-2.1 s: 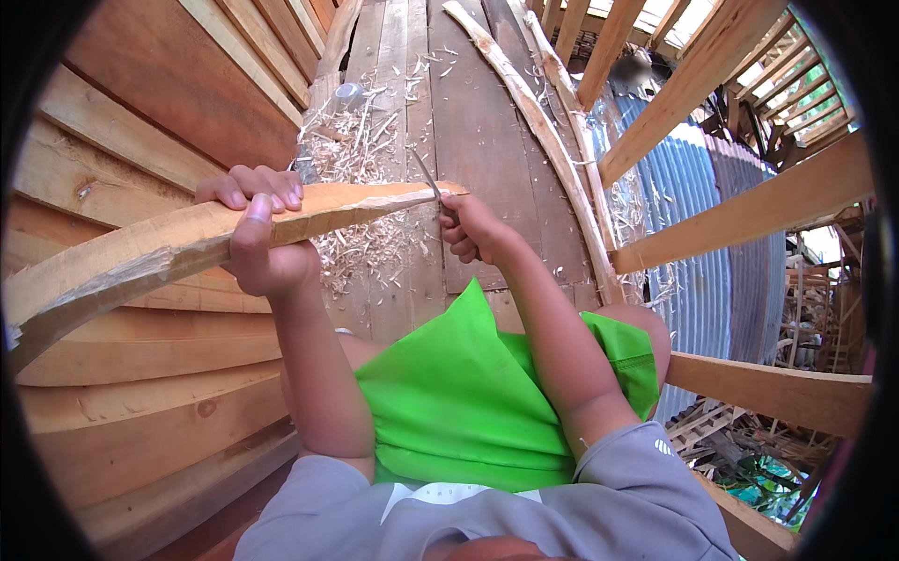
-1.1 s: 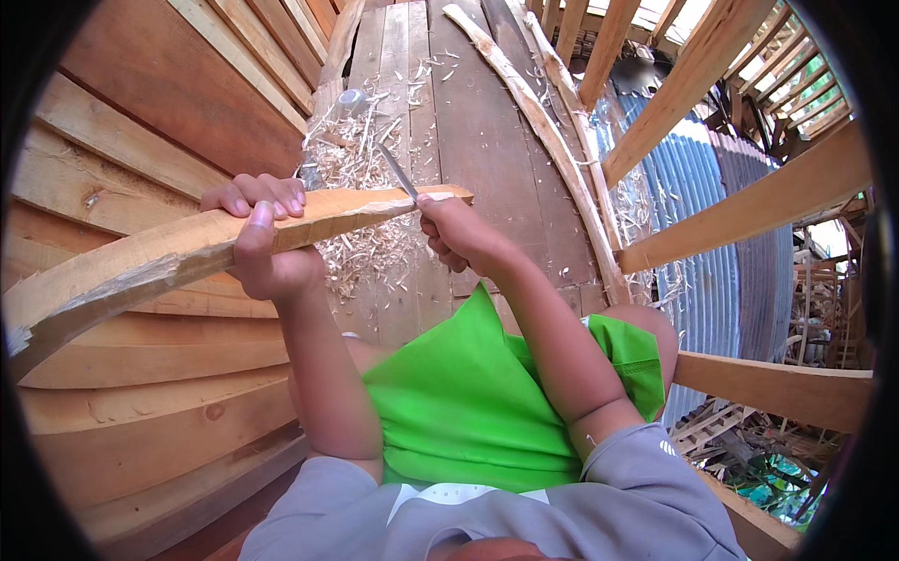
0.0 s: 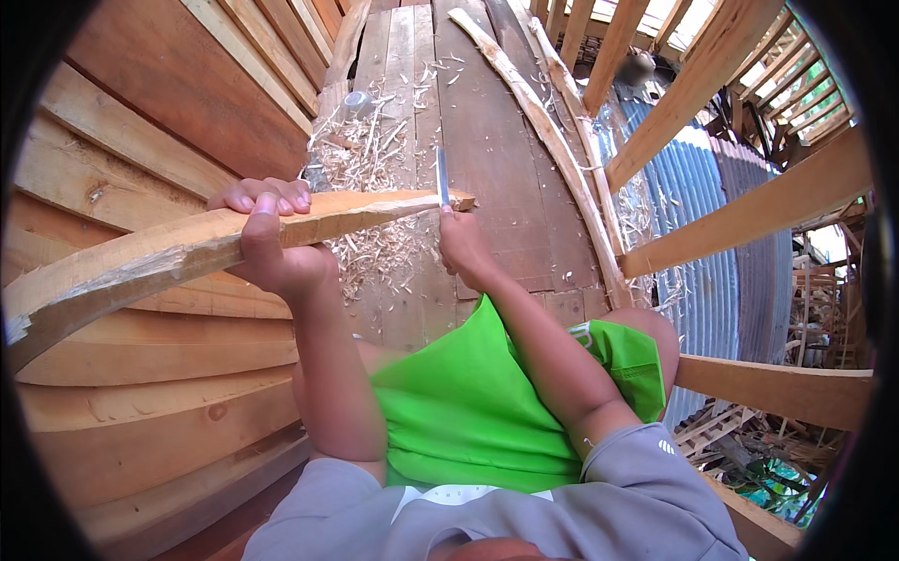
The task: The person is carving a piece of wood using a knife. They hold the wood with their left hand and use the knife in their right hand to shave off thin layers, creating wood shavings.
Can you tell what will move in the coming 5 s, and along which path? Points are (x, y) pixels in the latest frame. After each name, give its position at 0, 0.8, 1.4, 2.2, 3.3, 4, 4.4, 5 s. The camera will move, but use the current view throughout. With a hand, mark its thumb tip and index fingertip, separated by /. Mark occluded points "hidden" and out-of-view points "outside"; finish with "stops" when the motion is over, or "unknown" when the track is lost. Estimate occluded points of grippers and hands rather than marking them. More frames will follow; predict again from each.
metal carving knife: (444, 194) (442, 183) (436, 188) (410, 184) (450, 186) (438, 185) (426, 188) (441, 186)
right hand: (451, 201)/(448, 231) (446, 196)/(450, 224) (447, 196)/(450, 225) (428, 195)/(436, 224) (451, 198)/(447, 227) stops

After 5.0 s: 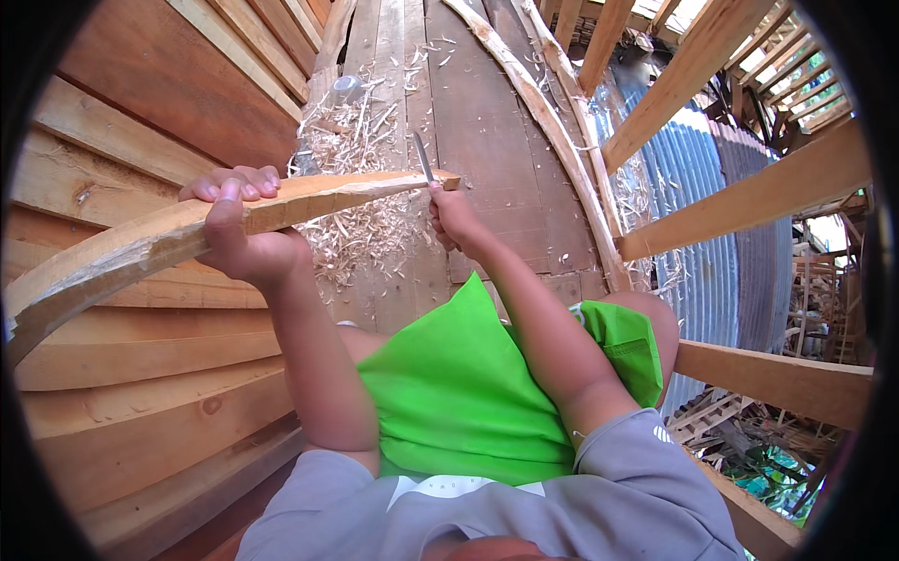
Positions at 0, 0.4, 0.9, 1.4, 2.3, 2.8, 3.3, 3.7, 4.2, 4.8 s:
metal carving knife: (428, 174) (426, 177) (434, 176) (393, 176) (390, 173) (431, 175) (384, 186) (415, 180) (417, 180) (430, 177)
left hand: (228, 189)/(214, 198) (225, 188)/(213, 194) (228, 193)/(214, 196) (237, 204)/(216, 196) (244, 204)/(215, 193) (244, 199)/(218, 189) (240, 209)/(214, 200) (243, 203)/(217, 193) stops
right hand: (432, 183)/(437, 212) (428, 185)/(428, 214) (432, 184)/(444, 209) (417, 184)/(433, 210) (416, 178)/(420, 204) (451, 176)/(451, 207) (428, 181)/(431, 211) (437, 182)/(436, 212) stops

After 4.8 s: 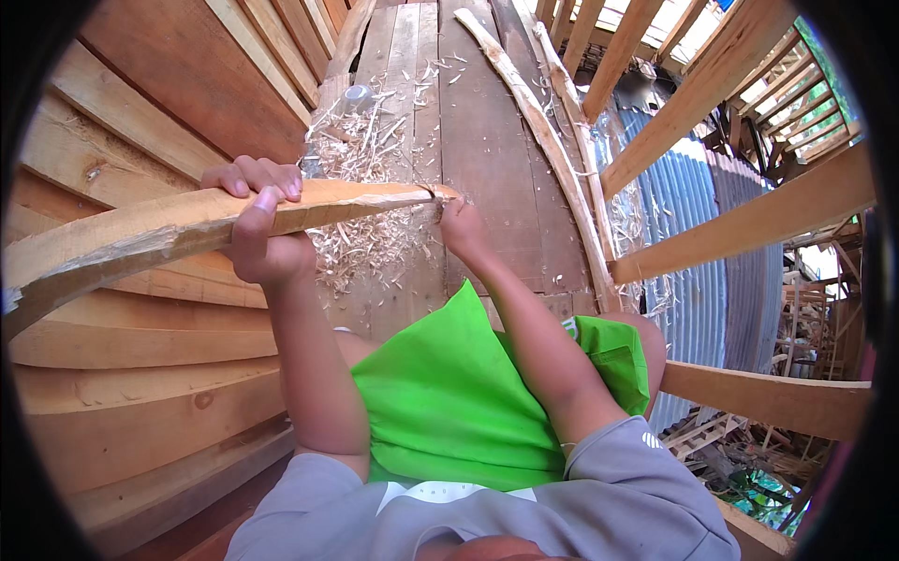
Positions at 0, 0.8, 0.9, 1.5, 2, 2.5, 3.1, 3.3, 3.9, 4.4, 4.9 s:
long tapered piece of wood: (233, 216) (232, 216) (231, 217) (232, 218) (232, 216) (232, 213) (266, 234) (299, 220) (289, 228) (286, 230) (281, 215)
metal carving knife: (431, 194) (436, 196) (430, 195) (418, 189) (450, 196) (432, 192) (491, 180) (550, 182) (465, 209) (478, 214) (463, 209)
left hand: (259, 203)/(235, 191) (261, 201)/(236, 189) (256, 204)/(231, 194) (263, 202)/(238, 191) (264, 197)/(239, 188) (258, 195)/(238, 188) (324, 199)/(291, 200) (373, 201)/(332, 196) (332, 192)/(305, 197) (299, 183)/(305, 198) (302, 176)/(279, 171)
right hand: (444, 196)/(439, 223) (458, 197)/(453, 222) (446, 201)/(443, 227) (450, 196)/(445, 223) (458, 195)/(452, 219) (446, 198)/(445, 217) (507, 189)/(500, 216) (551, 193)/(543, 217) (478, 221)/(479, 250) (481, 219)/(485, 250) (468, 209)/(479, 243)

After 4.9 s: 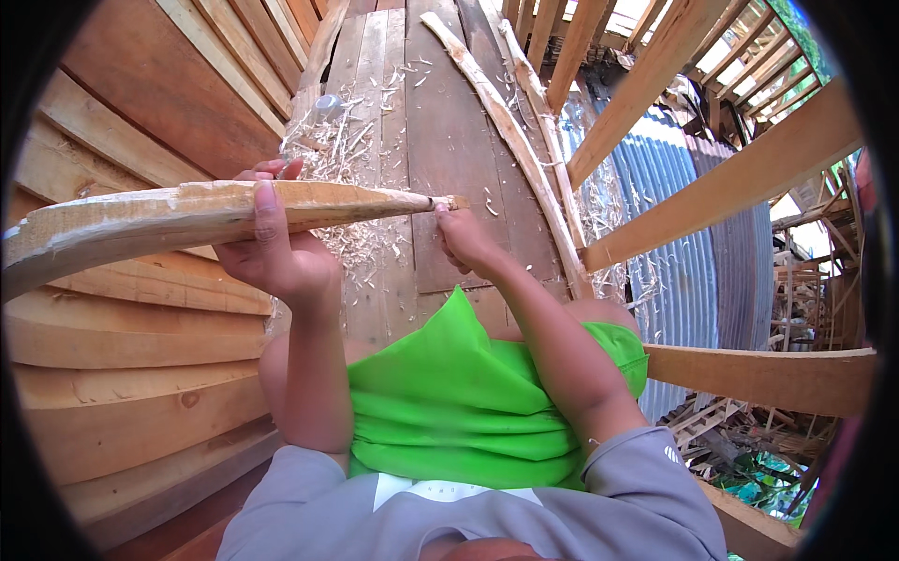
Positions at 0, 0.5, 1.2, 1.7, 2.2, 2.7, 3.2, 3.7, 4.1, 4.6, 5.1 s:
long tapered piece of wood: (244, 209) (245, 217) (240, 227) (235, 238) (236, 233) (237, 239) (231, 241) (220, 247) (222, 244) (234, 240) (233, 233)
metal carving knife: (431, 203) (424, 198) (421, 197) (412, 202) (433, 199) (410, 198) (392, 198) (399, 194) (392, 191) (427, 199) (449, 203)
left hand: (261, 174)/(243, 171) (258, 227)/(270, 181) (247, 248)/(254, 211) (247, 255)/(255, 221) (249, 254)/(258, 221) (254, 259)/(261, 229) (261, 260)/(268, 231) (266, 258)/(278, 231) (265, 259)/(274, 229) (261, 257)/(270, 226) (256, 238)/(258, 208)
right hand: (437, 204)/(448, 236) (436, 207)/(443, 234) (435, 195)/(438, 218) (433, 198)/(441, 226) (446, 202)/(451, 227) (433, 200)/(440, 229) (427, 193)/(435, 219) (435, 198)/(446, 220) (425, 192)/(436, 215) (450, 201)/(451, 222) (454, 201)/(453, 231)

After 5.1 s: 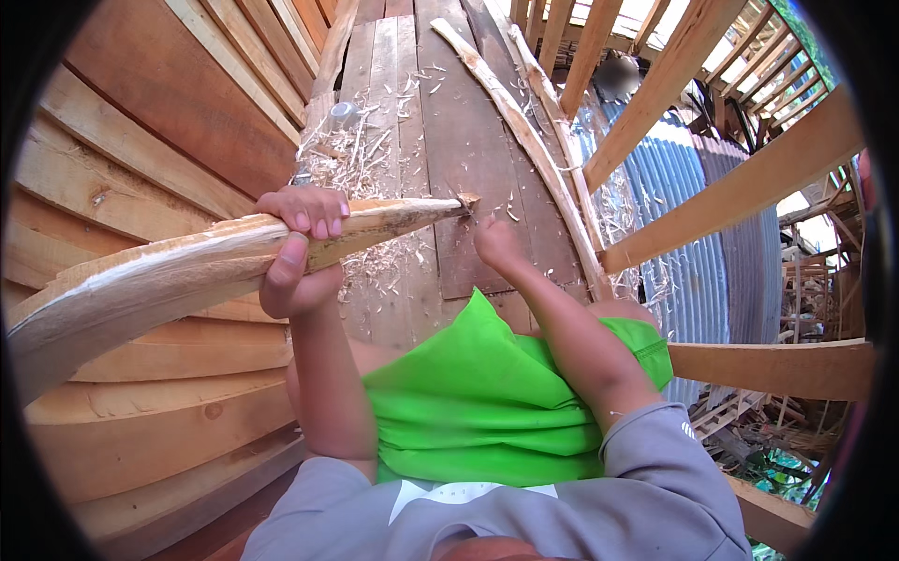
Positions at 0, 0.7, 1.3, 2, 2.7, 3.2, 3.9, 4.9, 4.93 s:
metal carving knife: (468, 210) (450, 205) (433, 208) (414, 202) (438, 201) (460, 198) (442, 198) (411, 196) (408, 196)
right hand: (473, 209)/(472, 238) (466, 205)/(464, 235) (456, 208)/(455, 237) (438, 205)/(438, 238) (454, 197)/(458, 224) (472, 197)/(475, 225) (458, 198)/(461, 229) (446, 201)/(453, 236) (441, 200)/(450, 234)

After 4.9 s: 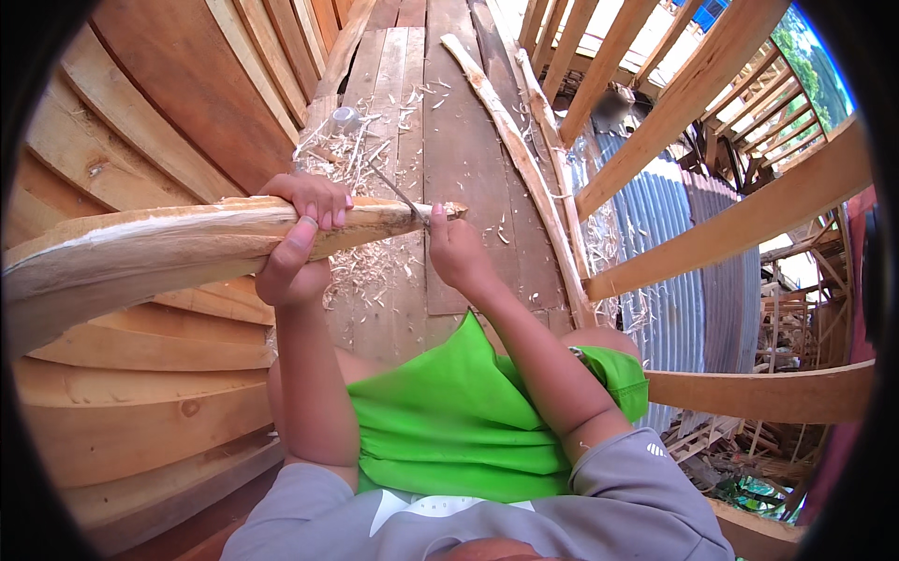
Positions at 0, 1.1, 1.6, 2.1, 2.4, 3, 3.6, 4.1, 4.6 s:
long tapered piece of wood: (272, 233) (275, 228) (285, 218) (274, 228) (276, 224) (281, 218) (279, 218) (286, 222) (290, 215)
metal carving knife: (410, 205) (412, 204) (455, 208) (429, 208) (443, 208) (450, 204) (470, 203) (520, 236) (470, 263)
left hand: (306, 237)/(303, 215) (305, 232)/(299, 208) (316, 226)/(315, 198) (303, 231)/(305, 207) (308, 222)/(304, 200) (310, 222)/(309, 200) (309, 216)/(311, 197) (329, 198)/(327, 184) (329, 196)/(334, 179)
right hand: (444, 213)/(447, 249) (446, 208)/(445, 243) (474, 209)/(470, 237) (452, 210)/(448, 244) (456, 215)/(453, 247) (457, 219)/(455, 239) (475, 219)/(477, 231) (502, 268)/(526, 251) (461, 305)/(464, 299)

